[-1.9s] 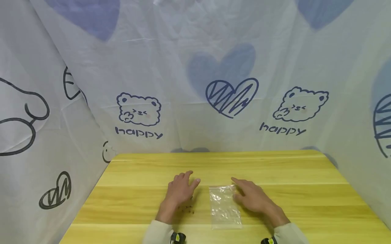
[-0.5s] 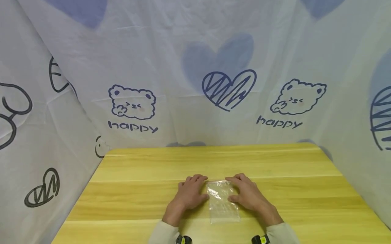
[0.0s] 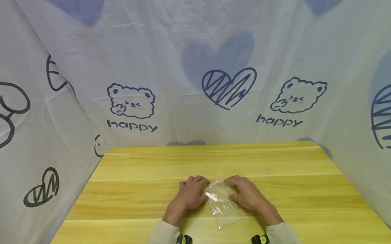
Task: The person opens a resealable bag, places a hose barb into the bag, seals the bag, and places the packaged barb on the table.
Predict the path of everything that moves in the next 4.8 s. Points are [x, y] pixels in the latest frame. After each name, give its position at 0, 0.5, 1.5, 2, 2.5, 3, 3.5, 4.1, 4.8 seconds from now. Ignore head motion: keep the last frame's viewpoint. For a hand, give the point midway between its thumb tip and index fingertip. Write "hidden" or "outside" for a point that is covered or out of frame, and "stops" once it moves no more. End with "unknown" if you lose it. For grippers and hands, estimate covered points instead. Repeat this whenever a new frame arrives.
left hand: [207, 185] [207, 185] [208, 188] [210, 190] [212, 189] [215, 192] [217, 195] stops
right hand: [223, 185] [223, 186] [224, 201] [223, 202] [220, 196] [218, 190] [218, 190] [219, 192] [221, 193]

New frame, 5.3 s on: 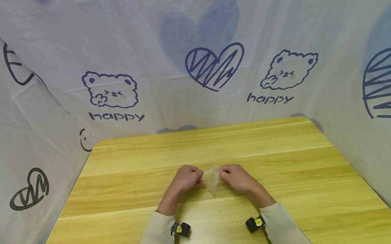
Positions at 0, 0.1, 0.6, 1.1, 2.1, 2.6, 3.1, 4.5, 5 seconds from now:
left hand: [201, 176] [200, 176] [201, 178] [198, 177] [203, 181] [206, 181] [204, 179] [182, 173] [178, 175]
right hand: [220, 174] [217, 174] [217, 174] [213, 174] [214, 180] [207, 179] [208, 177] stops

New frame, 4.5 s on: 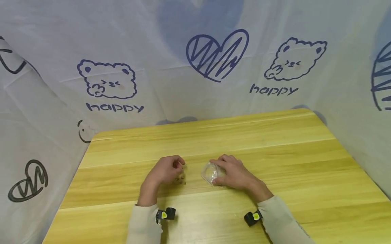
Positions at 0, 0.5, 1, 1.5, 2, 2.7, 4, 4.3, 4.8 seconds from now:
small brass hose barb: hidden [179, 170] [179, 169] [180, 168] [182, 166] [195, 163] [210, 174] stops
left hand: [183, 165] [178, 167] [179, 167] [180, 164] [181, 162] [195, 162] [197, 162] [186, 160] [183, 165]

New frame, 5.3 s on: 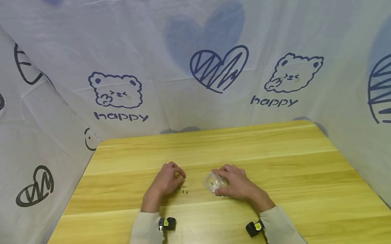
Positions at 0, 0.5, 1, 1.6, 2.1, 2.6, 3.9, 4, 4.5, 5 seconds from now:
small brass hose barb: [184, 178] [185, 177] [184, 177] [183, 177] [183, 177] [194, 173] [210, 180] hidden hidden hidden
left hand: [184, 176] [184, 175] [184, 175] [183, 175] [183, 175] [193, 171] [208, 175] [204, 172] [190, 170] [184, 175]

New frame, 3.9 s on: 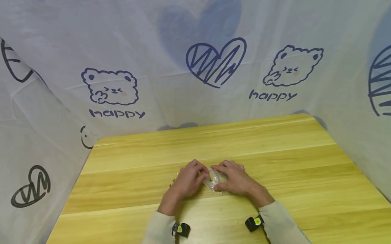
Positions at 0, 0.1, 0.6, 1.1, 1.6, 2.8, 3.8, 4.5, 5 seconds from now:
small brass hose barb: hidden hidden hidden hidden [177, 174] [182, 172] [206, 175] hidden hidden
left hand: [206, 171] [203, 169] [188, 167] [182, 171] [179, 171] [181, 169] [204, 171] [197, 167] [181, 165]

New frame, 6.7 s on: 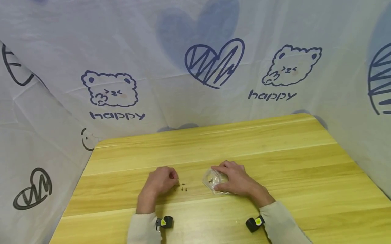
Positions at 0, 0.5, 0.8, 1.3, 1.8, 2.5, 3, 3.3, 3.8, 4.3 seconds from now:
small brass hose barb: [178, 180] [180, 176] [186, 171] [200, 174] [209, 178] hidden hidden hidden hidden hidden
left hand: [176, 177] [178, 173] [186, 169] [198, 171] [205, 174] [187, 169] [181, 170] [174, 179] [170, 183] [173, 182]

